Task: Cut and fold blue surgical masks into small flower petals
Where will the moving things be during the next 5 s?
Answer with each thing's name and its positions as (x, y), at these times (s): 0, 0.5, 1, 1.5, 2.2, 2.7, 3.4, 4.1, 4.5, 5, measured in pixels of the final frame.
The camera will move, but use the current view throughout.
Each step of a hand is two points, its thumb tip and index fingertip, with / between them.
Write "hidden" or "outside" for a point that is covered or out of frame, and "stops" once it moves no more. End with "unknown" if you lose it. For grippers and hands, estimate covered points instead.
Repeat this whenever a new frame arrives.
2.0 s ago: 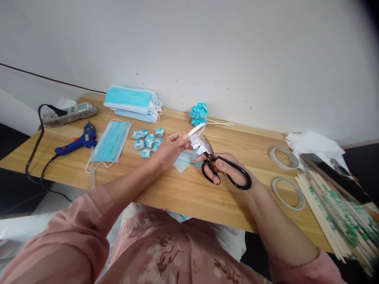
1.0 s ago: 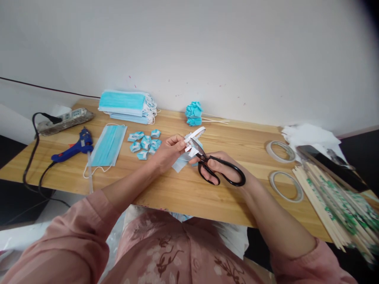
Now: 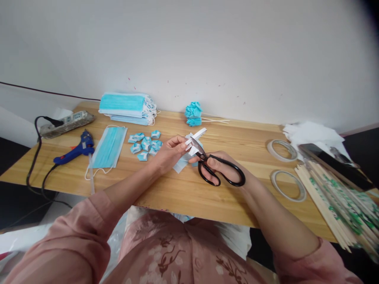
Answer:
black-handled scissors: (208, 160) (208, 160) (208, 159) (209, 159) (203, 167) (208, 161) stops
left hand: (188, 144)/(185, 147) (188, 144)/(185, 146) (188, 144)/(184, 146) (189, 143)/(185, 143) (185, 138)/(178, 147) (181, 136)/(177, 146) (185, 142)/(179, 150) stops
right hand: (206, 160)/(194, 169) (204, 158)/(190, 167) (203, 157)/(190, 165) (205, 156)/(190, 164) (212, 183)/(186, 174) (209, 162)/(191, 167) (207, 163)/(190, 169) (209, 162)/(191, 168) (206, 161)/(192, 169) (204, 161)/(190, 168)

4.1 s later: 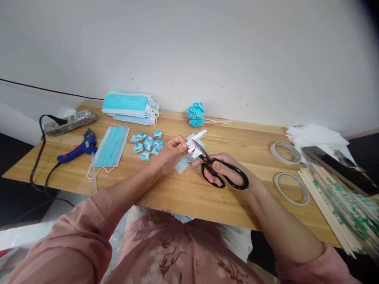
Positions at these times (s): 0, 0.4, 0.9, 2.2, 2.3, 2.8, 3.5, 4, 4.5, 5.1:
black-handled scissors: (211, 163) (210, 162) (210, 162) (210, 175) (211, 176) (210, 161) stops
left hand: (189, 144)/(183, 150) (190, 144)/(183, 150) (190, 144)/(183, 150) (188, 138)/(186, 144) (187, 138)/(184, 145) (185, 136)/(179, 148) (187, 141)/(181, 150) (189, 142)/(184, 149) stops
right hand: (212, 163)/(193, 169) (209, 163)/(194, 170) (208, 162)/(193, 169) (232, 194)/(190, 182) (231, 197)/(190, 184) (208, 161)/(192, 166) (208, 164)/(194, 170) (209, 161)/(194, 168) (208, 161)/(194, 168) (209, 158)/(193, 166)

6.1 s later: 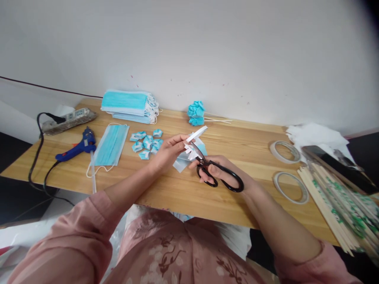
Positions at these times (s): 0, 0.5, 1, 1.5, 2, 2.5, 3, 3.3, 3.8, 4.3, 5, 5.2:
black-handled scissors: (208, 165) (212, 160) (212, 158) (205, 141) (205, 153) (208, 163) (210, 165) (208, 163) (206, 159) stops
thin white tape roll: (197, 134) (194, 133) (186, 130) hidden hidden hidden hidden hidden hidden hidden hidden hidden
small white tape piece: hidden hidden hidden hidden (215, 134) (224, 148) (227, 146) (256, 123) (266, 167) (257, 169) (249, 165) (243, 161)
left hand: (191, 141)/(191, 144) (187, 139)/(188, 142) (187, 139)/(180, 136) (203, 154)/(198, 159) (202, 158)/(189, 166) (206, 166)/(189, 173) (206, 167)/(191, 175) (202, 163)/(192, 173) (200, 160)/(190, 169) stops
right hand: (208, 167)/(191, 170) (210, 160)/(196, 166) (199, 162)/(197, 151) (205, 152)/(205, 129) (240, 150)/(233, 134) (227, 147)/(210, 126) (223, 145)/(214, 124) (246, 125)/(251, 99) (268, 164)/(269, 152) (255, 168)/(257, 153) (242, 167)/(244, 152) (242, 165)/(242, 151)

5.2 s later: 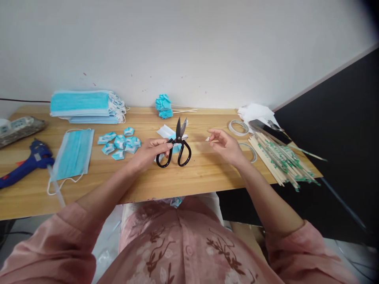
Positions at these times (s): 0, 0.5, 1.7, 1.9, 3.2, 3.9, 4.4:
black-handled scissors: (177, 143) (178, 143) (177, 143) (178, 143) (199, 139) (191, 156) (191, 157)
left hand: (173, 144)/(166, 156) (173, 145)/(166, 156) (173, 145)/(166, 156) (173, 145)/(166, 156) (165, 133)/(160, 134) (165, 135)/(166, 139) (166, 135)/(171, 140)
right hand: (209, 143)/(207, 132) (214, 149)/(208, 135) (213, 149)/(204, 147) (215, 146)/(206, 138) (207, 134)/(186, 137) (193, 154)/(177, 157) (193, 156)/(176, 159)

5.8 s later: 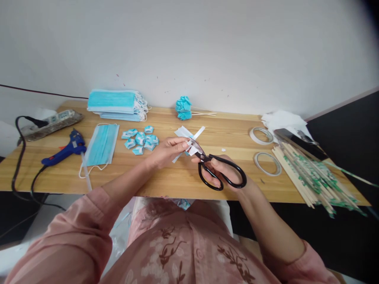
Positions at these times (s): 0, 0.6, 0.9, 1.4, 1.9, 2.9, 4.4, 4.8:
black-handled scissors: (209, 161) (208, 161) (208, 161) (209, 160) (212, 161) (215, 182) (227, 149) (207, 165)
thin white tape roll: (197, 134) (196, 133) (197, 133) (197, 131) (200, 131) (189, 125) (213, 125) (213, 125)
left hand: (190, 144)/(193, 150) (189, 144)/(194, 146) (189, 144)/(195, 145) (188, 145)/(196, 144) (187, 147)/(192, 143) (184, 137)/(187, 139) (231, 240)/(240, 215) (205, 185)/(199, 185)
right hand: (211, 159)/(190, 161) (209, 160)/(190, 162) (208, 160)/(190, 162) (210, 161)/(191, 163) (211, 162)/(193, 163) (222, 199)/(196, 179) (234, 146)/(220, 147) (214, 166)/(195, 164)

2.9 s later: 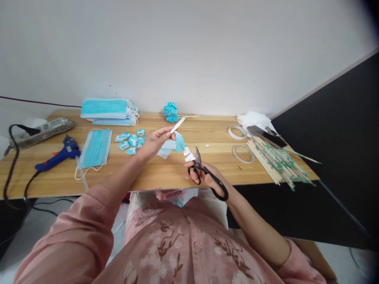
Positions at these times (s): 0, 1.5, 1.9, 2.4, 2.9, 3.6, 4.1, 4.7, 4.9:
black-handled scissors: (200, 169) (209, 143) (195, 157) (202, 150) (204, 154) stops
thin white tape roll: (177, 125) (198, 126) stops
left hand: (173, 134)/(175, 136) (206, 193)/(214, 180) (193, 172)/(188, 175) (198, 162)/(195, 161) (202, 164)/(203, 163) (199, 154)/(201, 157) (205, 143)/(204, 146) (194, 140)/(195, 142) (187, 138)/(188, 140)
right hand: (203, 175)/(185, 168) (212, 138)/(203, 141) (197, 154)/(183, 157) (217, 142)/(212, 141) (213, 143)/(209, 143) (212, 145)/(212, 148) (213, 146)/(211, 147) (213, 143)/(211, 146) (211, 142)/(208, 144)

